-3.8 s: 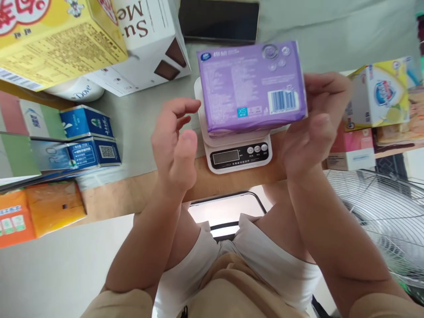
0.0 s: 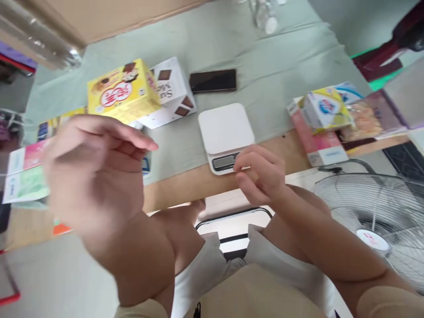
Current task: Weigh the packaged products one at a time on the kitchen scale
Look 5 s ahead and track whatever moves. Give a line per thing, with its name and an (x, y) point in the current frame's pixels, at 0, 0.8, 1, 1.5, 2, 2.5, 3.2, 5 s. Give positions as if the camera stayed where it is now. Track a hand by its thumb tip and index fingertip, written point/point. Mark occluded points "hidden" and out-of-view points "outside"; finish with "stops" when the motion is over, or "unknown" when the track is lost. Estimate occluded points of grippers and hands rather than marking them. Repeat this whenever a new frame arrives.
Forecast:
green toothpaste box: (28, 184) (28, 184) (19, 192) outside (187, 118) (221, 122) (221, 122) hidden
right hand: (234, 172)/(238, 175) (109, 189)/(101, 174) (90, 208)/(68, 177) (57, 225)/(39, 163) (242, 133)/(243, 103) (264, 127)/(263, 110) (271, 125)/(270, 109) (279, 190)/(267, 181)

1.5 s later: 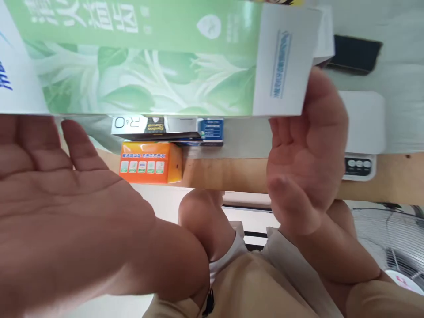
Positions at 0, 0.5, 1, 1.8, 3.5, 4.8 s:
green toothpaste box: (159, 57) outside (402, 106) (402, 106) hidden outside
right hand: (267, 185)/(288, 65) outside outside outside outside/(408, 203) (350, 189)/(333, 187)

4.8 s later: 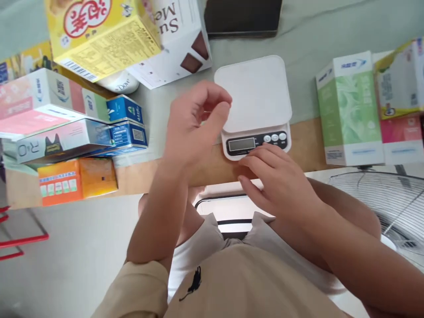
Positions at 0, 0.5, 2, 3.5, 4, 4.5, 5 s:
pink toothpaste box: (40, 102) (40, 102) outside (242, 81) (244, 82) (261, 65) (405, 60)
left hand: (218, 107)/(227, 107) (177, 107)/(180, 111) outside (182, 105)/(174, 101) (197, 104)/(185, 97) (192, 82)/(182, 71) (323, 19)/(336, 17)
right hand: (239, 174)/(237, 173) (227, 186)/(229, 174) (24, 170)/(2, 113) (293, 125)/(310, 74) (285, 122)/(303, 76) (315, 133)/(355, 49) (310, 229)/(365, 204)

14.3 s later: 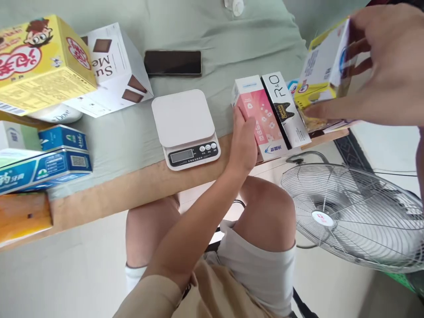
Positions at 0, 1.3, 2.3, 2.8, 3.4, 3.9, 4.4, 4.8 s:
green toothpaste box: (20, 141) (20, 141) outside (128, 109) (175, 115) stops

